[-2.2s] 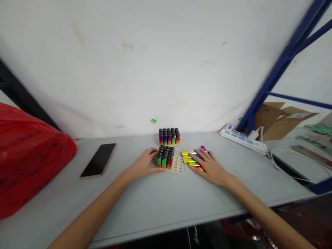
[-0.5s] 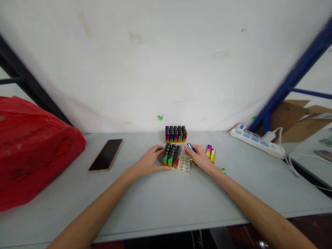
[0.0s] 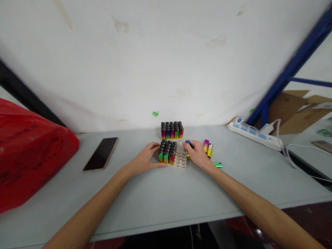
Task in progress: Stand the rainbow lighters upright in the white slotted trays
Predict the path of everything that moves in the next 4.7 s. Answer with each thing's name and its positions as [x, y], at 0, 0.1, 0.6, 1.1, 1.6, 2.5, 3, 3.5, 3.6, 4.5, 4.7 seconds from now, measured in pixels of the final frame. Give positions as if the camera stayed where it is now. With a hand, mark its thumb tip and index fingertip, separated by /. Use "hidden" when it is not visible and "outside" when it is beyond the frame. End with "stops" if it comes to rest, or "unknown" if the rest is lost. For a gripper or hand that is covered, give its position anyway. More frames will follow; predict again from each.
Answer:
blue and gold lighter: [189, 145] [189, 144] [185, 144] [180, 147] stops
green and gold lighter: [218, 165] [218, 165] [218, 165] [218, 165] [218, 165] [218, 165] [214, 168] [207, 134] [205, 135] [191, 143] [186, 143]
right hand: [182, 142]/[189, 151] [181, 141]/[187, 150] [181, 142]/[186, 148] [178, 150]/[182, 153] [208, 136]/[209, 136] [202, 141]/[206, 143] [219, 171]/[219, 167] [203, 127]/[200, 130] [190, 127]/[189, 130] [182, 140]/[189, 147] [184, 142]/[185, 147]

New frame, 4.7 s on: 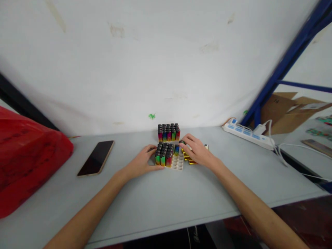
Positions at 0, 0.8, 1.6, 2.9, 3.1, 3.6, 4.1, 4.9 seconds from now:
green and gold lighter: [182, 145] [177, 150] [176, 153] [176, 153] [176, 153] [176, 153] hidden hidden
silver and gold lighter: hidden hidden [189, 149] [186, 145] [186, 145] [185, 155] [177, 153] [176, 156]
right hand: [180, 144]/[182, 149] [174, 155]/[180, 156] [189, 148]/[188, 148] [180, 144]/[188, 153] [180, 144]/[188, 153] [177, 151]/[186, 156] [172, 159]/[182, 161] [199, 147]/[200, 148]

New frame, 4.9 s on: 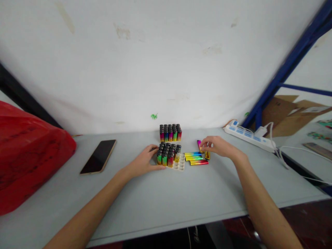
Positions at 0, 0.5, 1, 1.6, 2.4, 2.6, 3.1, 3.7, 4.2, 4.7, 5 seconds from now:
blue and gold lighter: [193, 154] [193, 154] [199, 143] [188, 150] [188, 152] [187, 151] [185, 155] [176, 158] stops
magenta and gold lighter: [200, 145] [200, 145] [200, 145] [200, 145] [200, 145] [200, 145] [200, 145] [200, 145] [200, 144] [197, 142] [193, 144]
right hand: [200, 148]/[201, 149] [199, 153]/[197, 153] [194, 134]/[193, 137] [181, 149]/[189, 156] [181, 153]/[186, 158] [180, 149]/[183, 154] [181, 152]/[188, 157] [179, 153]/[188, 159] [196, 141]/[199, 136] [194, 132]/[191, 135] [185, 144]/[187, 147]

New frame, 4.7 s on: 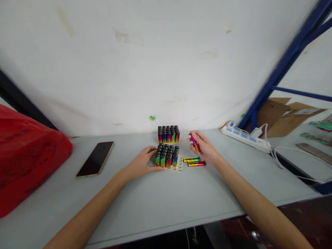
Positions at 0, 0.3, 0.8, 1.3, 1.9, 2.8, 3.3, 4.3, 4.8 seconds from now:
magenta and gold lighter: [195, 143] [191, 146] [189, 152] [184, 152] [177, 161] [174, 163] stops
silver and gold lighter: [206, 152] [206, 152] [206, 152] [206, 152] [206, 152] [208, 151] [202, 151] [187, 149] [184, 148]
right hand: [192, 134]/[189, 136] [183, 145]/[186, 148] [183, 151]/[189, 158] [180, 152]/[180, 153] [174, 165]/[180, 168] [202, 148]/[204, 149] unknown

